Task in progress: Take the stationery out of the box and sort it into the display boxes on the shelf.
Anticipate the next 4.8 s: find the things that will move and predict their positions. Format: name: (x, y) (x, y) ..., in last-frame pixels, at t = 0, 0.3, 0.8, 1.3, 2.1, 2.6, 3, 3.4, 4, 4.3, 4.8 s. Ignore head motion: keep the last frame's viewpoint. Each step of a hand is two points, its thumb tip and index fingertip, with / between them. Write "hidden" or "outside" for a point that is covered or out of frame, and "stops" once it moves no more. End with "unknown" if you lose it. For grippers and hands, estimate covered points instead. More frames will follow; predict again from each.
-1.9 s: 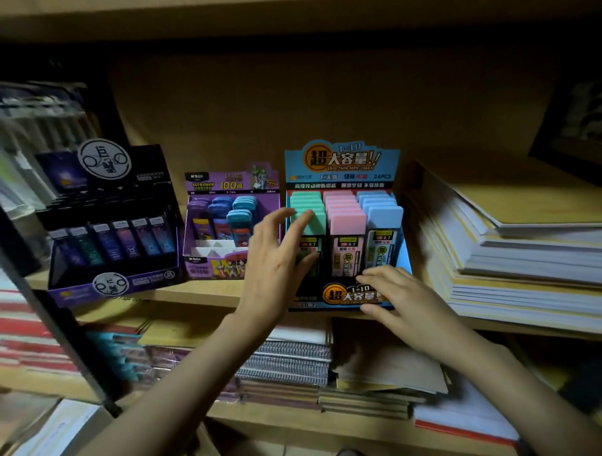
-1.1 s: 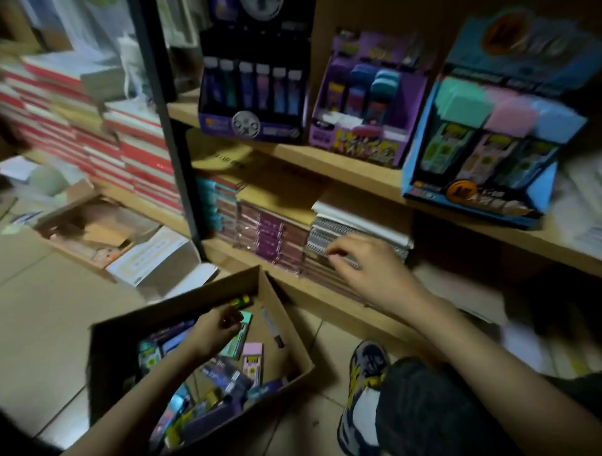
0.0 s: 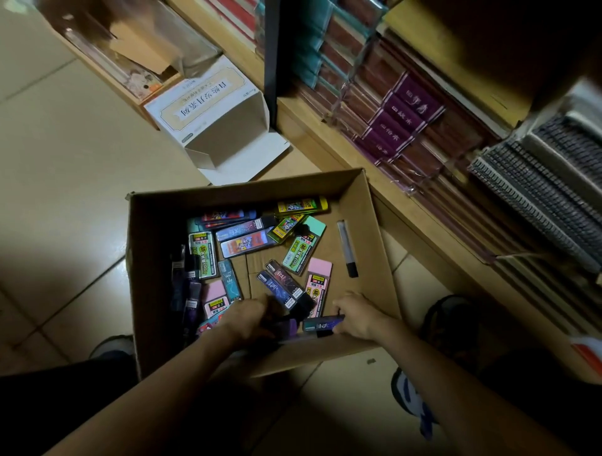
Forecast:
indigo galaxy lead case with black cap: hidden (336, 301) (362, 273) (440, 272) hidden hidden hidden hidden hidden hidden hidden
teal galaxy lead case with black cap: (324, 323) (317, 293) (357, 251) (427, 242) hidden hidden hidden hidden hidden hidden hidden
purple cartoon lead case: (277, 328) (277, 293) (308, 255) (389, 261) hidden hidden hidden hidden hidden hidden hidden
yellow cartoon lead case: (261, 332) (277, 325) (312, 309) (454, 454) hidden hidden hidden hidden hidden hidden hidden
left hand: (274, 328)/(273, 298) (281, 299)/(276, 292) (315, 244)/(311, 225) (426, 222)/(423, 195) unknown
right hand: (332, 327)/(333, 316) (325, 306)/(327, 298) (348, 261)/(346, 244) (408, 253)/(407, 230) unknown

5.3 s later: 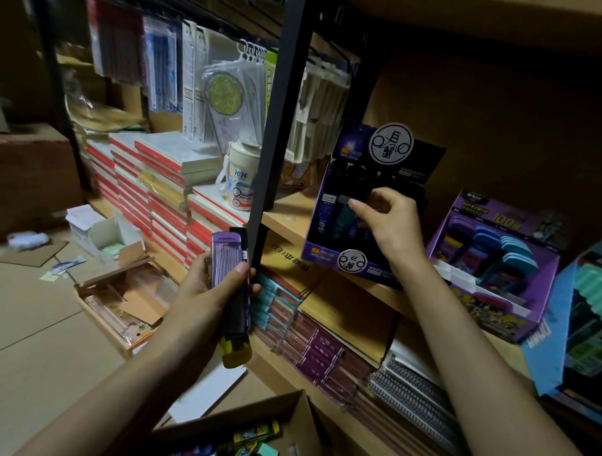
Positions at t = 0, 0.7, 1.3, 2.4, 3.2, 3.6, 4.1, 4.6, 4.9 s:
blue galaxy lead case with black cap: (243, 268) (269, 272) (350, 237) (361, 221) stops
purple cartoon lead case: (229, 279) (255, 284) (263, 284) (267, 277) (349, 298) (497, 250) (470, 235) (447, 244) (457, 246)
yellow cartoon lead case: (234, 337) (246, 345) (261, 344) (256, 338) (302, 333) (348, 338) (349, 334) (351, 329) (367, 325)
left hand: (241, 265)/(233, 249) (270, 279)/(268, 253) (283, 270)/(289, 254) (283, 252)/(295, 259) (316, 281)/(319, 269) (371, 303)/(373, 289) (365, 296)/(371, 288) (366, 298)/(368, 289) (357, 288)/(355, 276)
right hand: (350, 200)/(354, 201) (309, 225)/(299, 245) (369, 211)/(368, 206) (368, 208)/(373, 210) (382, 264)/(377, 274) (550, 230)/(557, 228) (498, 211)/(494, 201) (465, 220)/(469, 205) (467, 210)/(466, 196)

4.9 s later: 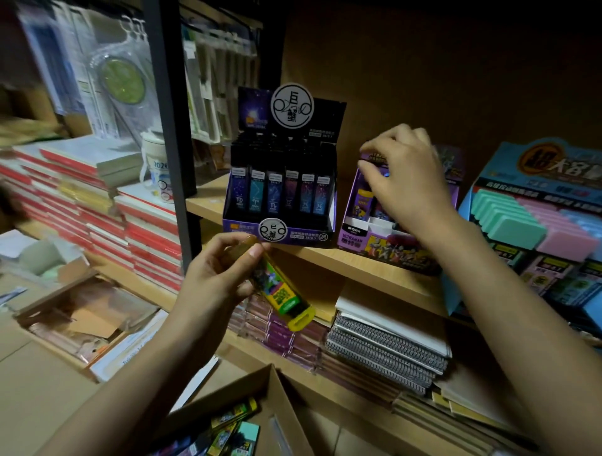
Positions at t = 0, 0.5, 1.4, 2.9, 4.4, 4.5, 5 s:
yellow cartoon lead case: (275, 286) (321, 241) (446, 204) hidden hidden hidden hidden
left hand: (256, 252)/(259, 242) (278, 250)/(278, 250) (374, 248)/(376, 227) outside outside outside outside
right hand: (361, 158)/(362, 145) (346, 239)/(341, 234) (452, 184)/(455, 175) outside outside outside outside

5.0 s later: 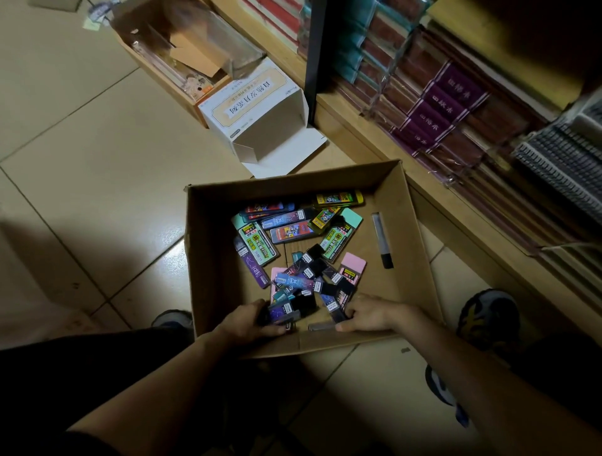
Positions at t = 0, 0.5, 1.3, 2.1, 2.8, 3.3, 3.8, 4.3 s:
light blue galaxy lead case with black cap: (335, 308) (345, 293) (422, 266) hidden hidden hidden hidden hidden
teal-blue galaxy lead case with black cap: (293, 313) (300, 297) (423, 227) hidden hidden hidden hidden hidden
purple galaxy lead case with black cap: (288, 308) (293, 291) (394, 211) hidden hidden hidden hidden hidden
left hand: (283, 325)/(271, 306) (292, 315)/(292, 299) (425, 263)/(418, 232) unknown
right hand: (331, 325)/(347, 325) (352, 316)/(353, 310) (443, 192)/(453, 235) unknown

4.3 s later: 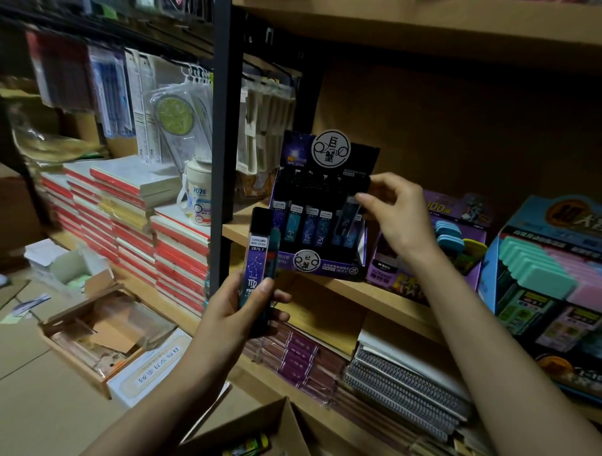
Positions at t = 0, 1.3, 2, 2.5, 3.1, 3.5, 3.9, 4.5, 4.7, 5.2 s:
teal-blue galaxy lead case with black cap: (348, 214) (340, 228) stops
purple galaxy lead case with black cap: (256, 260) (261, 267) (293, 261) (371, 195) (356, 229) stops
teal cartoon lead case with red label: (273, 263) (250, 273) (281, 262) (273, 256) (270, 259) (289, 261) (390, 272) (467, 238) (463, 240) (450, 249)
left hand: (265, 286)/(275, 268) (261, 283)/(272, 282) (291, 280)/(297, 269) (272, 255)/(284, 255) (268, 259)/(281, 257) (286, 261)/(299, 258) (372, 290)/(372, 271) (405, 292)/(406, 259) (404, 293)/(406, 260) (384, 289)/(396, 260)
right hand: (356, 194)/(355, 182) (345, 211)/(344, 201) (315, 218)/(311, 217) (386, 172)/(397, 153) (368, 201)/(366, 193) (361, 199)/(358, 185) (400, 242)/(405, 233) (482, 211)/(480, 202) (474, 214)/(473, 205) (445, 237)/(450, 212)

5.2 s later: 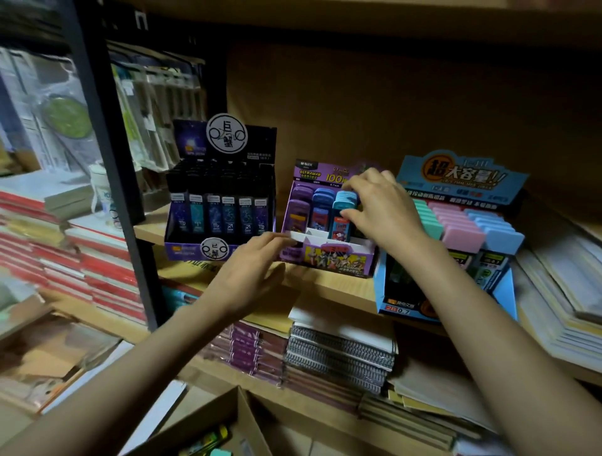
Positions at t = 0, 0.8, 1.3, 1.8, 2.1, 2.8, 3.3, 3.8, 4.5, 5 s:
yellow cartoon lead case: (194, 446) (194, 446) (189, 445) outside outside outside outside (236, 422) (343, 223) (366, 208)
yellow cartoon lead case: hidden outside outside outside outside outside outside (214, 418) (230, 280) (267, 271)
blue cartoon lead cases with red labels: hidden outside outside outside outside outside outside (191, 426) (203, 277) (243, 266)
left hand: (286, 264)/(297, 234) outside outside outside outside outside outside (223, 452)/(224, 418) (218, 300)/(225, 277) (258, 293)/(266, 274)
right hand: (341, 205)/(344, 181) outside outside/(201, 428) outside outside outside outside (228, 407)/(226, 401) (352, 209)/(358, 197) (370, 194)/(376, 174)

